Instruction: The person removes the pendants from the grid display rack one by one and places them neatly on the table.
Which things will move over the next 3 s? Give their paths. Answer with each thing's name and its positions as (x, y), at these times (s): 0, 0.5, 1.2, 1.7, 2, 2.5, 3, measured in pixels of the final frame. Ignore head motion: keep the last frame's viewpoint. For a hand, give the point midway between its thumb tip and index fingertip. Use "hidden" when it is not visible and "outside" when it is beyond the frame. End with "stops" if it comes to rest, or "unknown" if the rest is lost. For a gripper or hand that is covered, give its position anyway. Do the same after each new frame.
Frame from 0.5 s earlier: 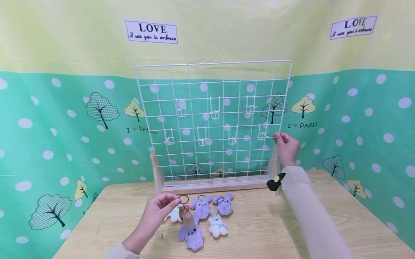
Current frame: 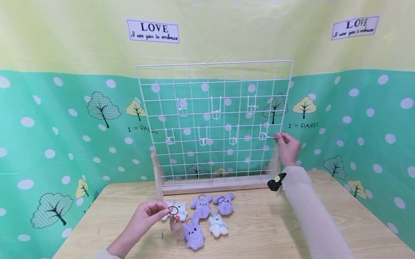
brown capybara plush keychain: (176, 228) (166, 237) (162, 251) (165, 243) (166, 237) (166, 234) (167, 234)
left hand: (165, 213) (153, 220) (151, 231) (159, 221) (159, 216) (161, 222) (163, 222)

